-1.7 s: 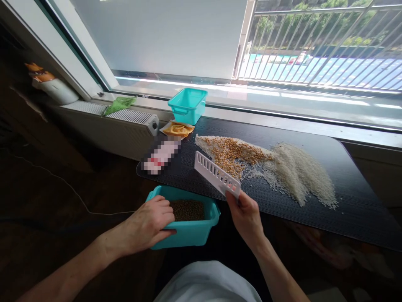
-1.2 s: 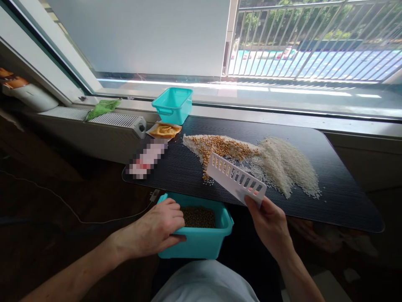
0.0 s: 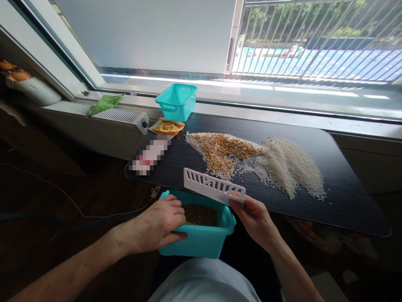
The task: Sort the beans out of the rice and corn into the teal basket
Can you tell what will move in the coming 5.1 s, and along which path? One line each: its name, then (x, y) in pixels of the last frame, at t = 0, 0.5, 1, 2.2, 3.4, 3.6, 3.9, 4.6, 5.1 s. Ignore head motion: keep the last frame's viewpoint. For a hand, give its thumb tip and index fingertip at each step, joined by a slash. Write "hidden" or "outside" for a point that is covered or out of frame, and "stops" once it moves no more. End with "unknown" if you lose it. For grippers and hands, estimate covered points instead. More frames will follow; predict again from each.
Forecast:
teal plastic basket: (197, 225) (198, 225) (198, 224) (197, 224) (196, 225) (208, 231) (212, 232) (213, 233) (209, 232)
white slotted plastic divider: (214, 187) (244, 182) (245, 182) (242, 188) (262, 192) (272, 190) (265, 188) (264, 195) (245, 194)
left hand: (184, 233)/(176, 232) (184, 232)/(176, 234) (185, 231)/(176, 233) (184, 233)/(175, 233) (183, 236)/(174, 237) (194, 240)/(186, 238) stops
right hand: (230, 201)/(220, 196) (253, 198)/(249, 190) (253, 198)/(249, 190) (253, 204)/(247, 194) (269, 213)/(266, 203) (280, 209)/(279, 201) (273, 205)/(271, 196) (275, 212)/(269, 202) (262, 212)/(253, 202)

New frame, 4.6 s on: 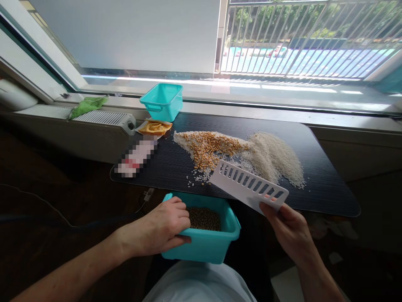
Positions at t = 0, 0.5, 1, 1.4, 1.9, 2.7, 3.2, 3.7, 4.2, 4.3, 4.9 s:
teal plastic basket: (202, 228) (198, 227) (187, 226) (192, 226) (202, 229) (203, 229) (205, 228) (201, 227) (185, 224) (187, 223) (197, 226)
white slotted plastic divider: (249, 187) (231, 188) (191, 203) (242, 189) (254, 178) (259, 165) (256, 170) (235, 185) (201, 192) (226, 186) (245, 176)
left hand: (188, 238)/(180, 236) (185, 238)/(177, 235) (175, 237)/(170, 236) (179, 235)/(172, 236) (188, 235)/(181, 235) (190, 235)/(182, 235) (191, 234)/(184, 233) (188, 233)/(180, 233) (174, 233)/(167, 233) (175, 231)/(167, 233) (186, 231)/(177, 231)
right hand: (258, 202)/(254, 194) (246, 203)/(238, 195) (214, 216)/(202, 205) (258, 209)/(250, 194) (268, 195)/(262, 184) (269, 182)/(265, 175) (265, 186)/(261, 178) (248, 198)/(241, 192) (217, 206)/(208, 200) (234, 203)/(228, 195) (253, 192)/(248, 184)

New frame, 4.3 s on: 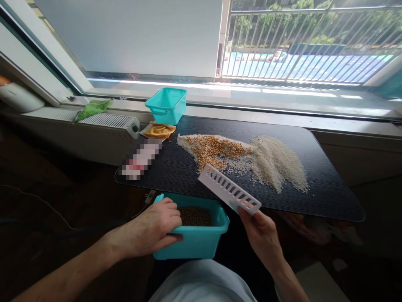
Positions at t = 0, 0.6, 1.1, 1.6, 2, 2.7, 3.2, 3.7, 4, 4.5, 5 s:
teal plastic basket: (191, 226) (201, 230) (203, 232) (200, 231) (197, 228) (197, 228) (197, 228) (185, 223) stops
white slotted plastic divider: (229, 190) (248, 179) (251, 191) (234, 174) (236, 172) (235, 178) (232, 184) (207, 189) (223, 179) (225, 171) (226, 172)
left hand: (179, 235)/(171, 236) (189, 234)/(181, 234) (191, 238)/(182, 237) (187, 240)/(180, 238) (183, 237)/(176, 238) (185, 235)/(175, 236) (184, 235)/(177, 234) (174, 231)/(167, 231) stops
right hand: (237, 207)/(232, 199) (257, 196)/(251, 187) (263, 205)/(257, 198) (246, 187)/(240, 181) (247, 186)/(242, 179) (245, 191)/(241, 184) (245, 197)/(238, 191) (222, 199)/(214, 196) (234, 195)/(228, 190) (233, 186)/(228, 180) (234, 188)/(230, 182)

